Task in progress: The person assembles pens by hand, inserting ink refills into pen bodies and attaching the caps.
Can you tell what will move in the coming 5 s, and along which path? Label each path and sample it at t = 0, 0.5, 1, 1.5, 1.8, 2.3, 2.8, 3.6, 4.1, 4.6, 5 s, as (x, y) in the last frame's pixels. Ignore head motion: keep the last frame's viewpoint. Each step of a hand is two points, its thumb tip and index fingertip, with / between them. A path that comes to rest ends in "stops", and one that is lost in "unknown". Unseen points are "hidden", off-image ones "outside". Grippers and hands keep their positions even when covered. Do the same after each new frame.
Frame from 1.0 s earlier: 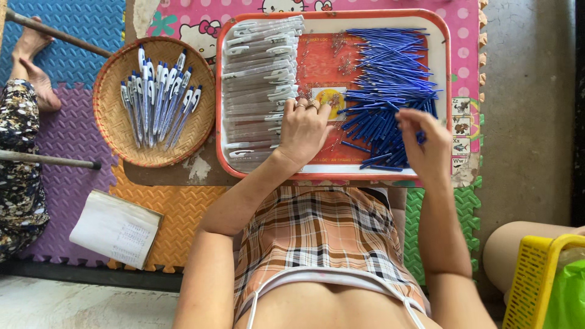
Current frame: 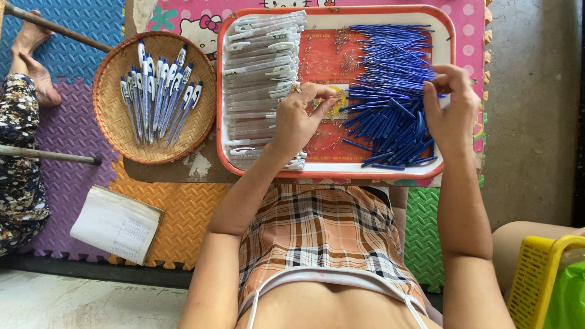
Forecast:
thin blue ink refill: hidden (444, 148) (411, 175) (407, 181) (393, 169) (401, 161) (395, 163) (399, 169) (414, 163) hidden hidden
clear pen body with white clip: hidden hidden hidden hidden hidden hidden hidden (312, 130) (326, 164) (338, 172) (330, 232)
small metal spring: hidden (341, 152) (336, 173) (359, 176) hidden hidden hidden hidden hidden hidden hidden
left hand: (334, 101)/(334, 94) (339, 157)/(336, 146) (348, 181)/(344, 168) (352, 181)/(355, 171) (360, 182)/(368, 176) (275, 77)/(287, 67) (278, 47)/(277, 40) (327, 151)/(340, 144) (374, 170)/(375, 158) (370, 188)/(387, 177) (334, 236)/(346, 237)
right hand: (428, 83)/(434, 69) (438, 150)/(424, 136) (417, 178)/(412, 172) (408, 182)/(401, 178) (391, 175)/(381, 172) (409, 161)/(401, 156) (403, 162)/(394, 158) (406, 172)/(399, 169) (425, 167)/(416, 159) (401, 221)/(409, 148) (348, 231)/(335, 199)

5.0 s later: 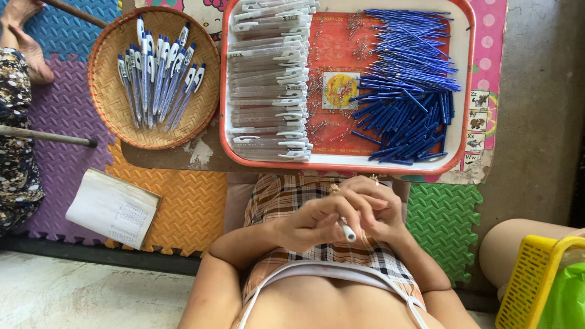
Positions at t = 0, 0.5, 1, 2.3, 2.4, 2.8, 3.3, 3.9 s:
clear pen body with white clip: (346, 228) (352, 262) (351, 257) (299, 179) (301, 175) (322, 178) (332, 180) (344, 187)
dark blue pen cap tube: (366, 138) (366, 138) (366, 138) (363, 136) (362, 136) (376, 170) (374, 174) (388, 165)
left hand: (349, 233)/(362, 234) (353, 272)/(366, 275) (352, 267)/(366, 268) (295, 167)/(305, 154) (304, 171)/(311, 147) (325, 183)/(335, 163) (348, 187)/(354, 175) (348, 199)/(361, 176)
right hand: (360, 226)/(346, 192) (361, 239)/(347, 197) (355, 234)/(340, 195) (359, 139)/(357, 132) (359, 139)/(354, 128) (395, 168)/(395, 157) (386, 175)/(384, 163) (397, 161)/(404, 149)

